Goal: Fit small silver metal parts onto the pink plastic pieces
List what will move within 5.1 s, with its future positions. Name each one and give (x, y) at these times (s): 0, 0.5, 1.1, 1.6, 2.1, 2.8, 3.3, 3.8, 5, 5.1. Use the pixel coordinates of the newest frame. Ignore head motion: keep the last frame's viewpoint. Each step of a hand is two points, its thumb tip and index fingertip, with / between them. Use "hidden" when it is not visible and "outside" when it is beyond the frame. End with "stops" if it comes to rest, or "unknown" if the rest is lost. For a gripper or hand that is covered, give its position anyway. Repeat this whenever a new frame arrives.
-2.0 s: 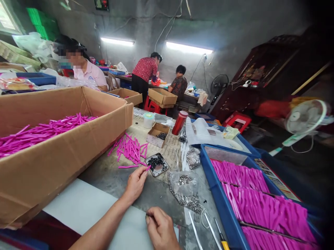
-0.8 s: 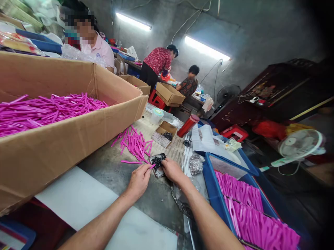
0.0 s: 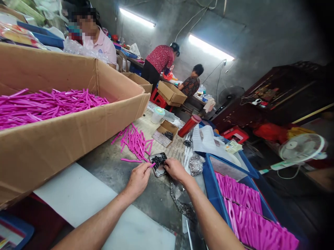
left hand: (149, 168)/(155, 167) (153, 170)/(155, 168) (158, 174)/(153, 176) (157, 172)/(151, 176) (156, 173)/(151, 176) (156, 172)/(155, 176) (158, 173)/(157, 177) (158, 173)/(158, 176) (157, 174)/(156, 180) (157, 174)/(156, 179)
right hand: (166, 166)/(164, 167) (165, 168)/(164, 170) (158, 175)/(160, 179) (159, 175)/(159, 180) (156, 176)/(158, 181) (160, 169)/(158, 172) (160, 168)/(157, 170) (159, 168)/(157, 171) (161, 169)/(158, 172) (164, 170)/(161, 173)

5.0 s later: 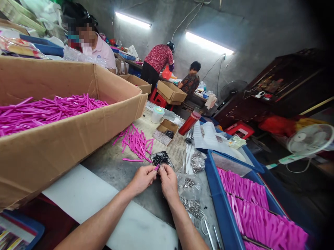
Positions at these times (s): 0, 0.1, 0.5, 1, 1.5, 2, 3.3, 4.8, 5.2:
pink plastic stick: (157, 168) (156, 168) (156, 168) (158, 167) (157, 167) (158, 170) (156, 171) (180, 195) (181, 197)
left hand: (158, 172)/(156, 177) (158, 172)/(157, 177) (160, 172)/(157, 177) (160, 172)/(158, 175) (160, 172)/(157, 176) (160, 174)/(159, 176) (158, 176)/(160, 175) (177, 202)/(184, 195) (179, 205)/(186, 199)
right hand: (161, 167)/(159, 170) (164, 168)/(161, 171) (195, 174)/(191, 174) (190, 184)/(186, 187) (192, 182)/(188, 183) (174, 204)/(170, 206) (175, 204)/(172, 205) (186, 198)/(183, 199) (186, 200)/(183, 201)

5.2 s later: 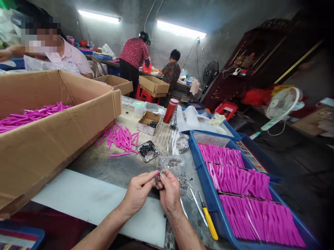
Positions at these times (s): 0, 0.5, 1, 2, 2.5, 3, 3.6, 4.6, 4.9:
pink plastic stick: (158, 173) (158, 174) (153, 172) (148, 177) (149, 178) (151, 180) (154, 182) stops
left hand: (155, 179)/(162, 174) (155, 181)/(162, 174) (152, 180)/(155, 172) (146, 183)/(150, 175) (147, 185)/(151, 176) (148, 188)/(153, 179) (150, 189)/(156, 181) stops

